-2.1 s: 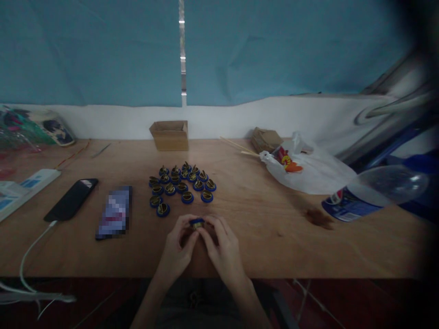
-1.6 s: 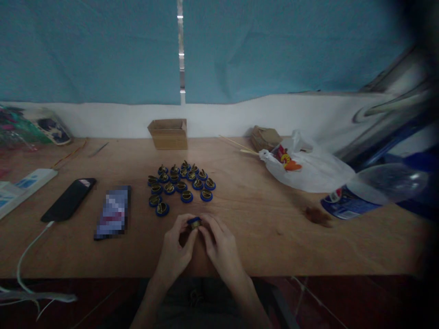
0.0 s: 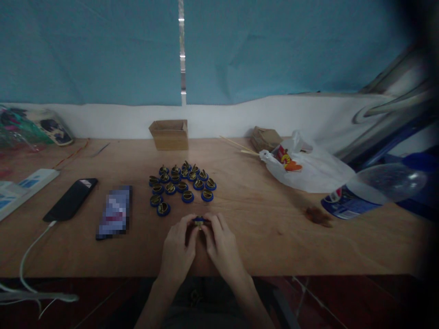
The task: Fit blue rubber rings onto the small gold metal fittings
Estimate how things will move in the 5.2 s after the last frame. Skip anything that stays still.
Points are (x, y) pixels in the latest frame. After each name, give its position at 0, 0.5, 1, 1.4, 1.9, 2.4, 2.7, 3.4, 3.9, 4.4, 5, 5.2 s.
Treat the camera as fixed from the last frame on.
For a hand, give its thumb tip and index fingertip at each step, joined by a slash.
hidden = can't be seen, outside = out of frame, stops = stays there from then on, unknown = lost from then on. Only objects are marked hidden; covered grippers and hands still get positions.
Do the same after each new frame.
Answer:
gold metal fitting: (199, 224) (197, 225) (198, 223) (199, 222) (198, 219) (197, 219) (197, 219) (198, 223) (198, 223) (195, 232) (197, 220) (198, 216)
left hand: (195, 228)/(196, 217) (194, 228)/(194, 222) (193, 229)/(191, 223) (195, 230)/(195, 227) (192, 228)/(192, 224) (188, 227)/(191, 222) (186, 230)/(192, 224) (188, 231)/(193, 226) (189, 231)/(193, 227) (189, 229)/(191, 238) (191, 227)/(193, 221) (192, 227)/(193, 223)
right hand: (206, 226)/(201, 219) (205, 226)/(199, 220) (204, 226)/(202, 217) (206, 229)/(201, 224) (203, 227)/(200, 219) (204, 228)/(199, 219) (205, 230)/(199, 220) (206, 232)/(200, 224) (205, 232)/(198, 223) (203, 228)/(201, 235) (201, 231)/(194, 218) (203, 230)/(197, 213)

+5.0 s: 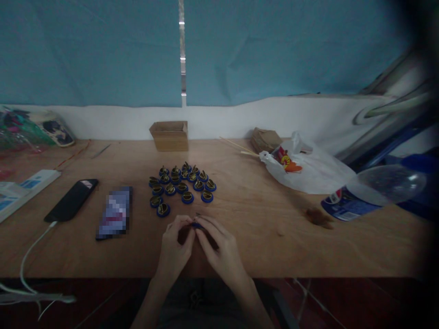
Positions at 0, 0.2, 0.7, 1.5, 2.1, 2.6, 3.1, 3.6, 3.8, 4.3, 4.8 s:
blue rubber ring: (195, 225) (196, 224) (196, 223) (199, 222) (234, 207) (238, 205) (237, 198) (255, 195) stops
gold metal fitting: (197, 221) (198, 217) (199, 211) (176, 220) (181, 223) (183, 223) (184, 222) (186, 220) (192, 220) (190, 227) (194, 230)
left hand: (191, 228)/(192, 222) (192, 228)/(193, 224) (196, 229)/(195, 215) (185, 221)/(176, 211) (186, 227)/(180, 220) (187, 227)/(182, 223) (187, 227)/(182, 222) (186, 226)/(183, 217) (192, 229)/(188, 217) (191, 232)/(192, 221) (193, 238)/(203, 221)
right hand: (201, 232)/(193, 219) (203, 231)/(197, 214) (198, 238)/(198, 211) (200, 231)/(198, 212) (237, 210)/(234, 208) (242, 207)/(240, 201) (244, 202)/(235, 197) (232, 209)/(227, 208) (203, 225)/(198, 217) (198, 239)/(196, 222) (202, 233)/(199, 232)

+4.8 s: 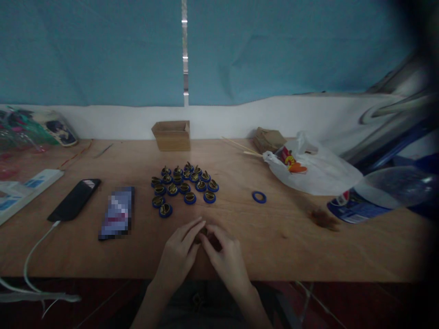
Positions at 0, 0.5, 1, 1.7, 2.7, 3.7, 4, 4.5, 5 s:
gold metal fitting: (196, 231) (200, 234) (199, 235) (197, 234) (199, 220) (239, 184) (240, 180) stops
blue rubber ring: (209, 198) (209, 198) (209, 198) (209, 198) (209, 198) (209, 198) (209, 198) (207, 205) (194, 234)
gold metal fitting: (209, 196) (209, 196) (209, 196) (209, 196) (209, 196) (209, 196) (209, 196) (207, 201) (193, 226)
left hand: (195, 239)/(205, 223) (199, 238)/(202, 222) (198, 240)/(206, 223) (200, 240)/(201, 223) (190, 229)/(194, 211) (177, 225)/(184, 221) (180, 224)/(186, 221) (185, 225)/(190, 223) (190, 228)/(194, 219)
right hand: (204, 235)/(201, 233) (207, 233)/(199, 223) (203, 231)/(206, 242) (225, 224)/(221, 237) (208, 232)/(199, 219) (243, 200)/(237, 186) (222, 201)/(219, 194) (211, 205)/(210, 210) (200, 244)/(191, 232)

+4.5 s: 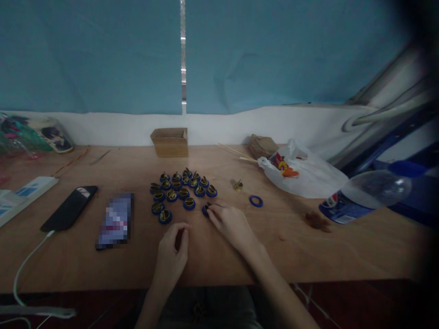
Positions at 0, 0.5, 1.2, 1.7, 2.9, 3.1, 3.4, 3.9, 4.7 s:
blue rubber ring: (206, 210) (195, 239) (193, 229) (198, 233) (198, 235) (197, 233) (194, 234) (197, 238) (188, 244)
gold metal fitting: (207, 207) (194, 232) (194, 234) (197, 242) (199, 243) (196, 240) (192, 236) (199, 232) (216, 226)
left hand: (186, 231)/(190, 229) (191, 233)/(195, 225) (194, 238)/(192, 225) (202, 250)/(199, 232) (203, 251)/(203, 229) (199, 248)/(200, 228) (195, 241)/(194, 225) (193, 238)/(190, 235) (191, 243)/(191, 231)
right hand: (211, 210)/(210, 215) (202, 249)/(193, 237) (201, 237)/(202, 227) (205, 238)/(205, 231) (206, 239)/(205, 235) (206, 239)/(203, 240) (203, 244)/(198, 243) (206, 236)/(207, 240) (223, 226)/(225, 236)

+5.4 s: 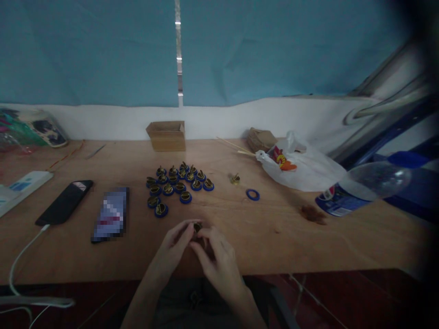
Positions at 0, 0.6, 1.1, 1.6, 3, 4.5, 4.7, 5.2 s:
blue rubber ring: (188, 226) (194, 216) (194, 216) (180, 217) (257, 191) (254, 195) stops
gold metal fitting: (197, 228) (191, 236) (200, 232) (206, 223) (224, 179) stops
gold fitting with blue ring: (161, 210) (161, 210) (161, 210) (161, 210) (161, 210) (196, 225) (193, 226) (194, 228)
left hand: (194, 224)/(202, 221) (192, 241)/(197, 225) (203, 240)/(208, 217) (177, 227)/(183, 219) (181, 234)/(186, 232) (198, 238)/(199, 216) (191, 232)/(198, 220) (194, 234)/(198, 222)
right hand: (195, 242)/(195, 242) (200, 243)/(201, 248) (216, 226)/(215, 233) (208, 218)/(208, 223) (261, 191)/(263, 196) (203, 230)/(201, 222) (201, 234)/(200, 223) (203, 236)/(200, 223)

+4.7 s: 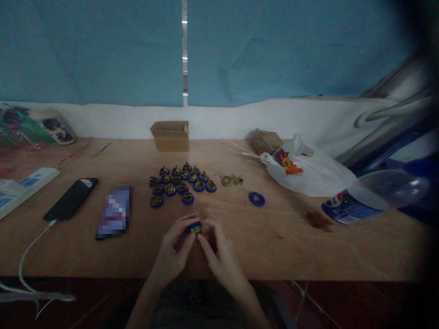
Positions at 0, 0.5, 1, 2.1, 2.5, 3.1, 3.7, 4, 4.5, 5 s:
left hand: (193, 234)/(199, 222) (195, 236)/(200, 223) (196, 239)/(203, 227) (195, 234)/(201, 228) (193, 233)/(195, 227) (190, 231)/(190, 226) (190, 231)/(190, 227) (191, 231)/(191, 227) (190, 234)/(192, 232) (191, 235)/(192, 236)
right hand: (203, 235)/(201, 225) (204, 238)/(202, 225) (206, 239)/(201, 229) (206, 236)/(205, 234) (206, 235)/(204, 229) (206, 234)/(204, 223) (204, 232)/(203, 223) (205, 232)/(202, 223) (206, 234)/(203, 231) (207, 235)/(202, 235)

